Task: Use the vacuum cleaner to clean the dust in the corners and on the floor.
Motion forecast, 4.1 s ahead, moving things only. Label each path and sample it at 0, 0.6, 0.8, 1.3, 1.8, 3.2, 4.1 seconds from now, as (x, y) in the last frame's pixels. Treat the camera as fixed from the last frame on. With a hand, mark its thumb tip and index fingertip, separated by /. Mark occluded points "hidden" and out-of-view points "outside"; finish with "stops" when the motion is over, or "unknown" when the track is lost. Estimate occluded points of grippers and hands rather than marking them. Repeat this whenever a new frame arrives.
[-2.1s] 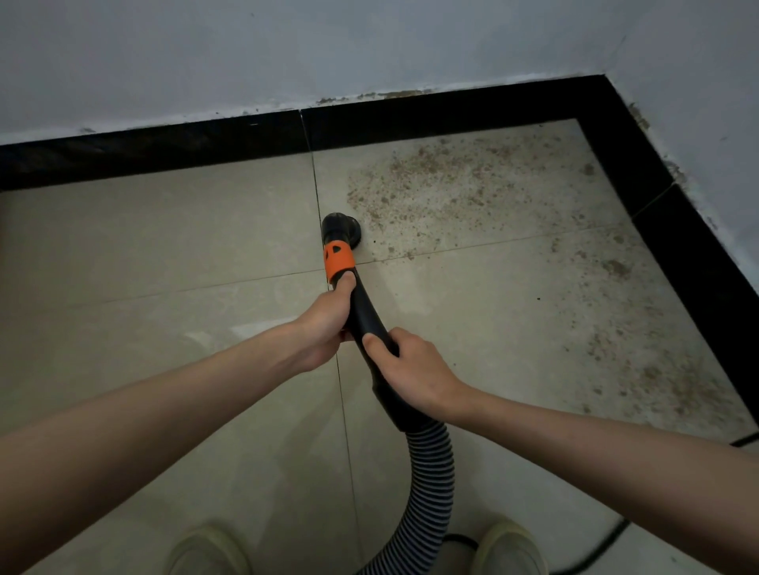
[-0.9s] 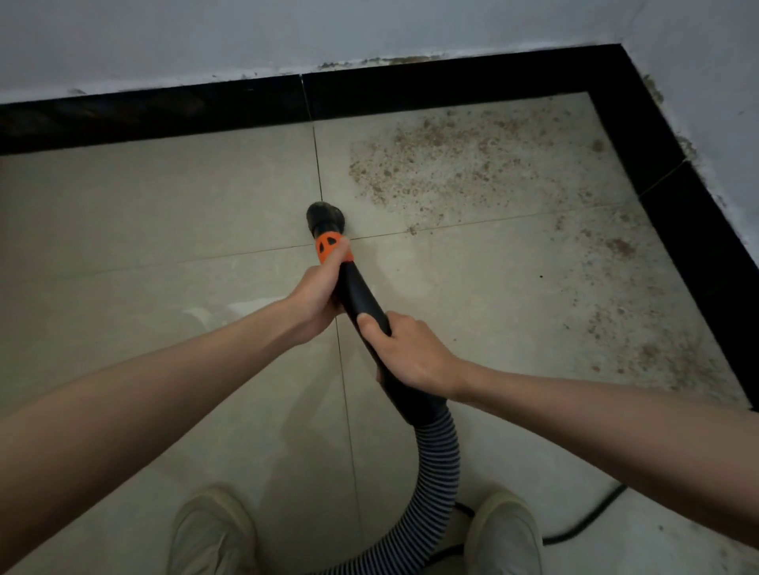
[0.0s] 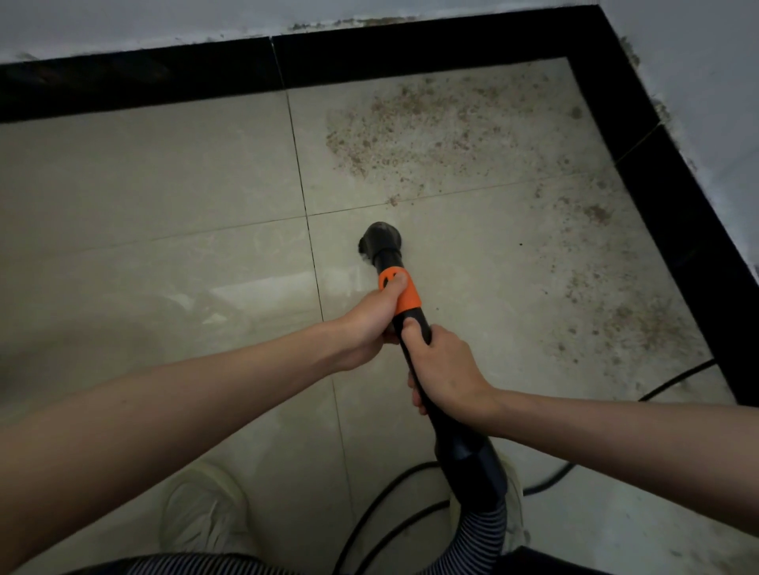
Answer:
black and orange vacuum wand with brush nozzle and ribbed hose: (417, 334) (358, 269) (357, 248) (339, 207) (338, 152) (362, 165) (389, 155)
left hand: (401, 273)/(412, 299) (340, 195)/(352, 216) (341, 171)/(352, 197) (322, 150)/(335, 182) (323, 106)/(334, 134) (350, 119)/(363, 145) (368, 110)/(369, 137)
right hand: (405, 317)/(409, 352) (355, 294)/(371, 322) (357, 284)/(370, 297) (334, 227)/(346, 246) (333, 166)/(344, 185) (362, 177)/(375, 199) (392, 164)/(404, 178)

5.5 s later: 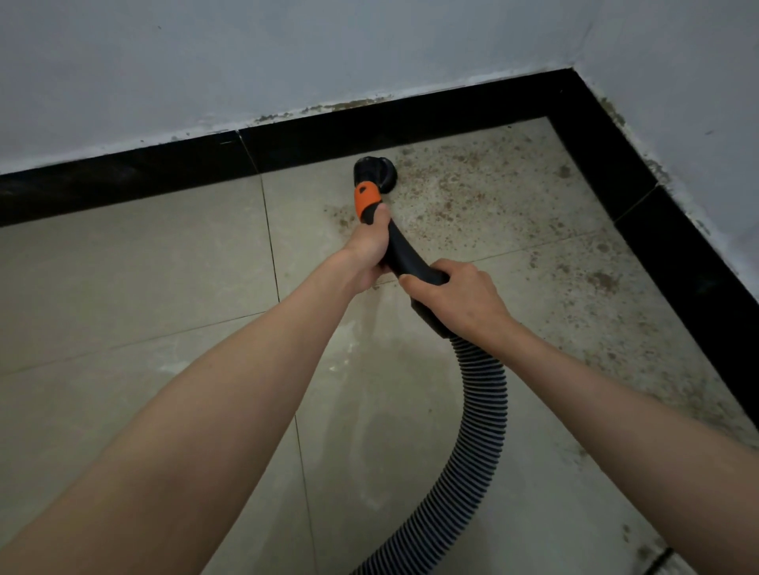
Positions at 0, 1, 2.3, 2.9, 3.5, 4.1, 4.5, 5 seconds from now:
black and orange vacuum wand with brush nozzle and ribbed hose: (401, 255) (364, 285) (346, 316) (416, 299) (353, 323) (382, 351) (421, 328) (371, 320)
left hand: (384, 206)/(390, 227) (341, 234)/(350, 255) (324, 263)/(335, 282) (395, 240)/(404, 266) (332, 269)/(343, 291) (360, 289)/(377, 314) (404, 268)/(415, 293) (353, 261)/(359, 279)
right hand: (399, 274)/(417, 289) (364, 308)/(383, 321) (346, 343)/(368, 353) (411, 322)/(429, 341) (355, 347)/(380, 366) (384, 380)/(409, 401) (417, 355)/(437, 379) (371, 349)/(394, 373)

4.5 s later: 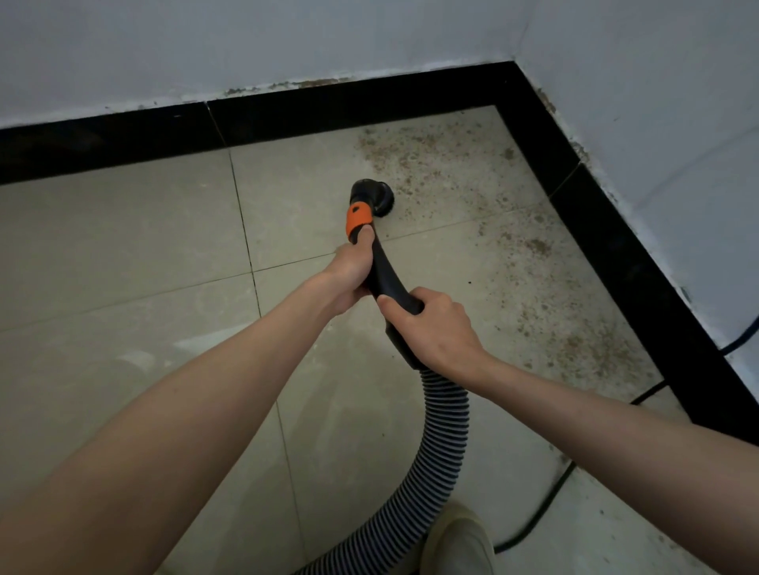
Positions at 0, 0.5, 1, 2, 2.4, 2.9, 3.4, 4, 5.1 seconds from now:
black and orange vacuum wand with brush nozzle and ribbed hose: (383, 276) (339, 270) (339, 326) (334, 316) (355, 349) (409, 322) (388, 313) (397, 413) (407, 448)
left hand: (368, 226)/(379, 250) (323, 220)/(328, 239) (318, 271)/(327, 292) (311, 261)/(318, 279) (328, 294)/(336, 313) (401, 272)/(400, 293) (377, 255)/(385, 281) (368, 337)/(378, 362) (395, 374)/(403, 395)
right hand: (380, 293)/(397, 316) (340, 289)/(360, 311) (346, 349)/(368, 365) (343, 340)/(359, 355) (354, 369)/(377, 387) (389, 328)/(410, 348) (375, 323)/(392, 347) (402, 347)/(403, 388) (349, 340)/(353, 353)

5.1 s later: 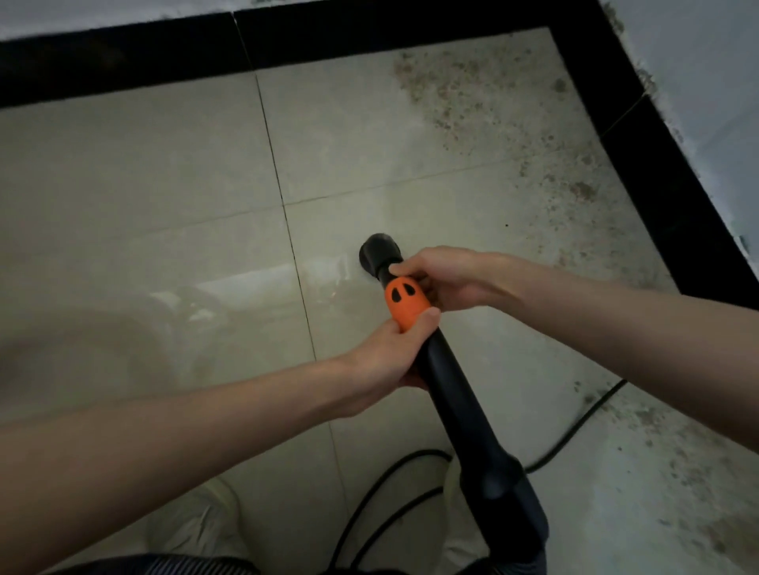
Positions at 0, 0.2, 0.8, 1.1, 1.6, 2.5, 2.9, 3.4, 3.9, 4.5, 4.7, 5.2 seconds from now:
black and orange vacuum wand with brush nozzle and ribbed hose: (444, 377) (472, 389) (488, 430) (477, 404) (405, 251) (398, 142) (385, 126) (404, 135) (445, 130) (479, 122) (472, 118) (410, 125)
left hand: (437, 306)/(443, 327) (470, 317)/(474, 340) (490, 352)/(494, 379) (481, 332)/(483, 355) (395, 176)/(408, 208) (389, 91)/(394, 122) (366, 72)/(377, 108) (385, 86)/(389, 115) (425, 84)/(427, 110) (474, 68)/(470, 99) (467, 68)/(465, 99) (400, 81)/(400, 109)
right hand: (387, 274)/(391, 287) (417, 282)/(420, 296) (437, 312)/(438, 332) (431, 293)/(432, 313) (421, 255)/(413, 285) (397, 152)/(409, 180) (402, 144)/(411, 172) (414, 159)/(428, 162) (460, 153)/(465, 157) (487, 145)/(491, 154) (480, 142)/(483, 151) (427, 156)/(436, 158)

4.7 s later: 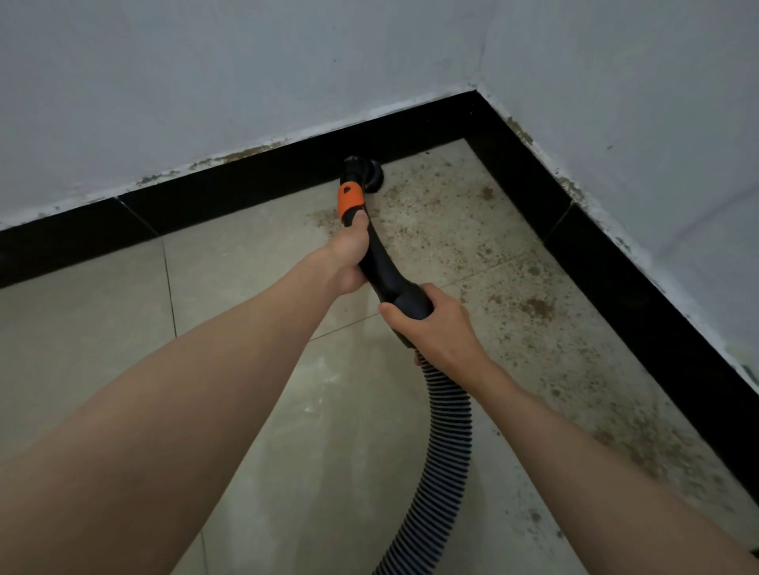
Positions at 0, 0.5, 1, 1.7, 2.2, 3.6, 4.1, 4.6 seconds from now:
black and orange vacuum wand with brush nozzle and ribbed hose: (378, 266) (306, 288) (299, 312) (368, 301) (383, 277) (354, 332) (400, 297) (367, 290)
left hand: (365, 213)/(376, 237) (289, 241)/(303, 260) (277, 261)/(291, 278) (353, 246)/(365, 267) (376, 228)/(383, 251) (341, 270)/(356, 298) (388, 241)/(398, 267) (357, 234)/(365, 257)
right hand: (381, 306)/(396, 304) (318, 335)/(339, 323) (307, 360)/(333, 343) (370, 325)/(385, 345) (380, 293)/(394, 321) (344, 346)/(364, 379) (394, 305)/(407, 338) (357, 294)/(372, 329)

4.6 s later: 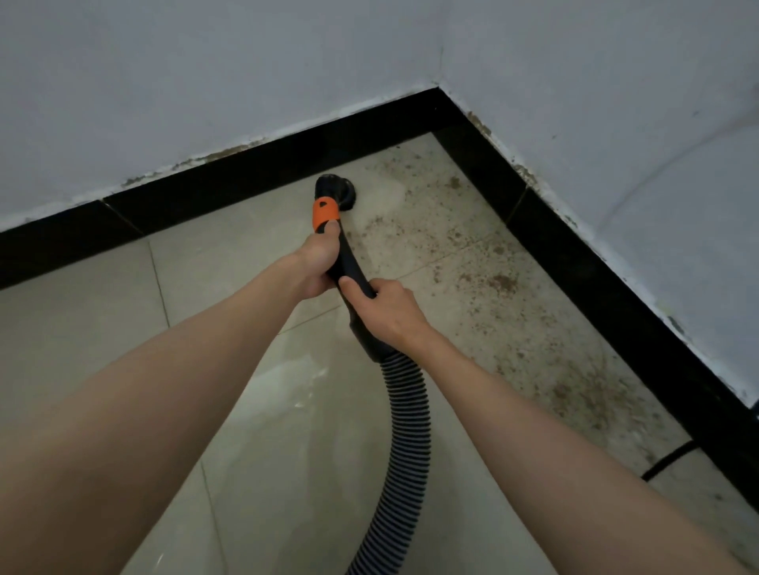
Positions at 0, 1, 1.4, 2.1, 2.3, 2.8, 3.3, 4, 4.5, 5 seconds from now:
black and orange vacuum wand with brush nozzle and ribbed hose: (349, 273) (369, 307) (382, 288) (386, 337) (393, 322) (377, 326) (367, 396) (396, 389) (435, 435) (398, 340)
left hand: (336, 222)/(345, 244) (354, 258)/(369, 280) (370, 239)/(382, 263) (374, 283)/(386, 307) (380, 274)/(393, 295) (366, 272)/(379, 297) (341, 338)/(355, 354) (378, 327)/(390, 350) (414, 363)/(425, 385) (380, 280)/(388, 302)
right hand: (340, 275)/(356, 306) (361, 316)/(386, 351) (373, 294)/(391, 328) (382, 350)/(407, 389) (385, 338)/(407, 373) (374, 343)/(396, 374) (364, 423)/(395, 451) (395, 414)/(420, 447) (432, 471)/(458, 505) (390, 355)/(415, 388)

